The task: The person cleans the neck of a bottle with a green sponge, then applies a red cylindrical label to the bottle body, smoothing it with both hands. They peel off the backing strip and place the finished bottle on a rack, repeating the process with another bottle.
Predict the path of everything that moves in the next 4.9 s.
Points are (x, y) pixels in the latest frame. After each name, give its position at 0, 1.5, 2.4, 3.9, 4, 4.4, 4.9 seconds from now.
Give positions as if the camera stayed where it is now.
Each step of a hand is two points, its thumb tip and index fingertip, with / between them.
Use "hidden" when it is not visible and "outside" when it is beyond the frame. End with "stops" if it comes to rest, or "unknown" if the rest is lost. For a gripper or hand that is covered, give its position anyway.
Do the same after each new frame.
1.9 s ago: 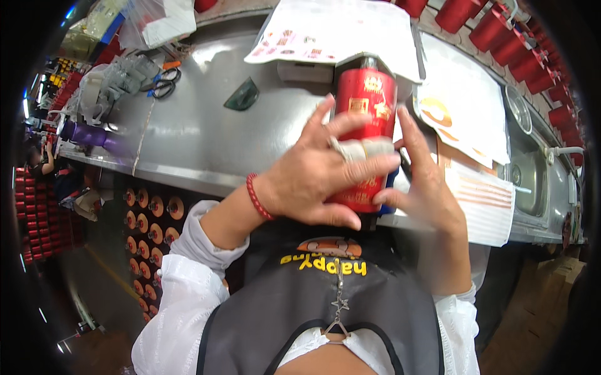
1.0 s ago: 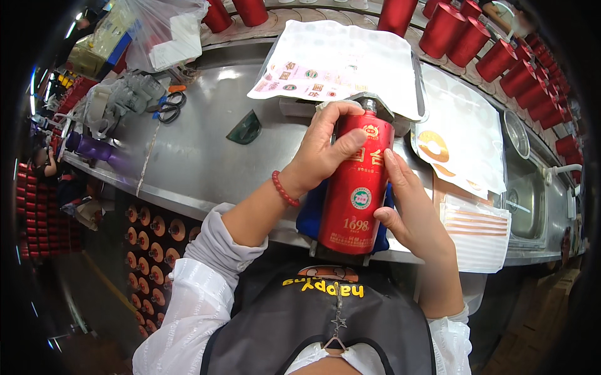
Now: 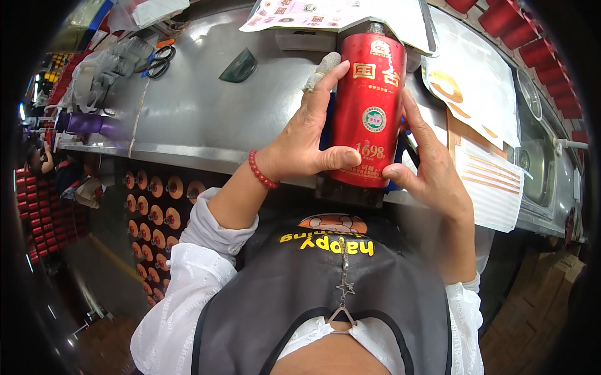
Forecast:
dark green scraper: (239, 67) (258, 67) (342, 148) (320, 51) (331, 56) (284, 103) (270, 107)
dark green scraper: hidden (434, 86) (388, 156) (421, 60) (422, 66) hidden hidden
left hand: (361, 167)/(342, 66) (246, 53)/(257, 53) (332, 144)/(324, 121) (324, 41)/(326, 29) (335, 45)/(336, 32) (282, 95)/(282, 81) (269, 103)/(256, 87)
right hand: (377, 178)/(404, 91) (434, 73)/(436, 69) (395, 157)/(402, 132) (418, 49)/(421, 42) (409, 50)/(412, 39) (486, 173)/(485, 155) (478, 193)/(478, 190)

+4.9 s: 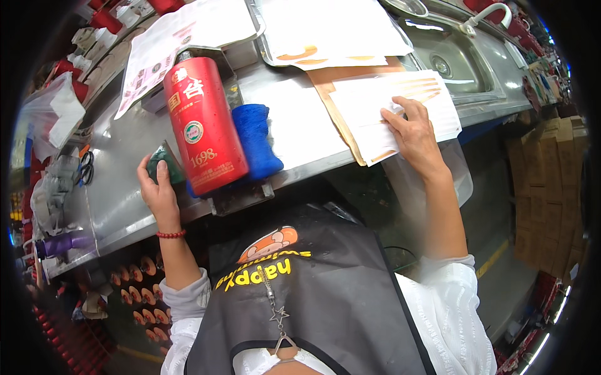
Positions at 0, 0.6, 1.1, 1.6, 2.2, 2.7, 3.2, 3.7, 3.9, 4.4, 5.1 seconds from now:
thin gold decal strip: hidden (257, 183) (227, 179) (228, 180) (229, 179) (228, 180) (231, 178) (232, 176) (235, 174) stops
left hand: (162, 162)/(150, 154) (245, 196)/(233, 175) (202, 181)/(206, 186) (207, 184)/(208, 190) (209, 183)/(208, 189) (208, 183)/(206, 190) (207, 181)/(209, 186) (205, 182)/(204, 181) (214, 203)/(195, 182) (218, 202)/(209, 190) (222, 192)/(202, 183)
right hand: (395, 123)/(393, 120) (278, 172)/(275, 167) (240, 169)/(257, 162) (236, 171)/(256, 163) (236, 171)/(258, 163) (237, 171)/(260, 163) (240, 170)/(264, 161) (244, 167)/(273, 158) (247, 165)/(274, 156) (243, 158)/(266, 162) (254, 173)/(268, 164)

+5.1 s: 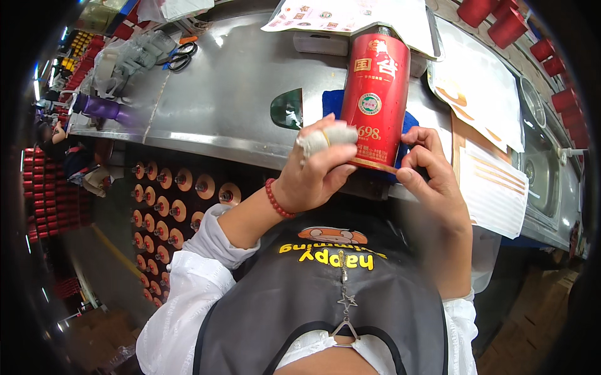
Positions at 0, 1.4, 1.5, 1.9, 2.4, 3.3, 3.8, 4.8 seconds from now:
thin gold decal strip: (376, 166) (401, 171) (388, 170) (392, 171) (389, 170) (388, 168) (394, 169) hidden
left hand: (349, 169)/(354, 152) (367, 178)/(382, 180) (365, 173)/(377, 168) (353, 178)/(368, 186) (351, 175)/(364, 184) (351, 175)/(367, 183) (360, 176)/(376, 175) (375, 188)/(392, 182)
right hand: (395, 174)/(405, 173) (411, 175)/(421, 178) (410, 174)/(420, 179) (413, 177)/(424, 180) (412, 177)/(423, 180) (410, 174)/(421, 179) (407, 172)/(418, 176) (401, 170)/(410, 172)

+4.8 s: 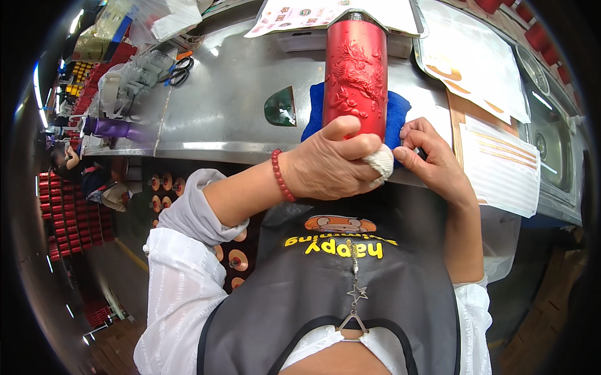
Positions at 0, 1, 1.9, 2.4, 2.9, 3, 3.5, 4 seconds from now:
left hand: (370, 174)/(386, 166) (356, 144)/(338, 86) (345, 152)/(357, 142) (353, 139)/(347, 94) (348, 165)/(364, 165) (356, 165)/(374, 162) (339, 140)/(324, 100) (347, 164)/(367, 165)
right hand: (396, 153)/(407, 155) (390, 170)/(376, 144) (394, 172)/(375, 146) (393, 171)/(375, 146) (392, 170)/(376, 146) (393, 169)/(378, 146) (396, 168)/(381, 147) (398, 166)/(394, 134)

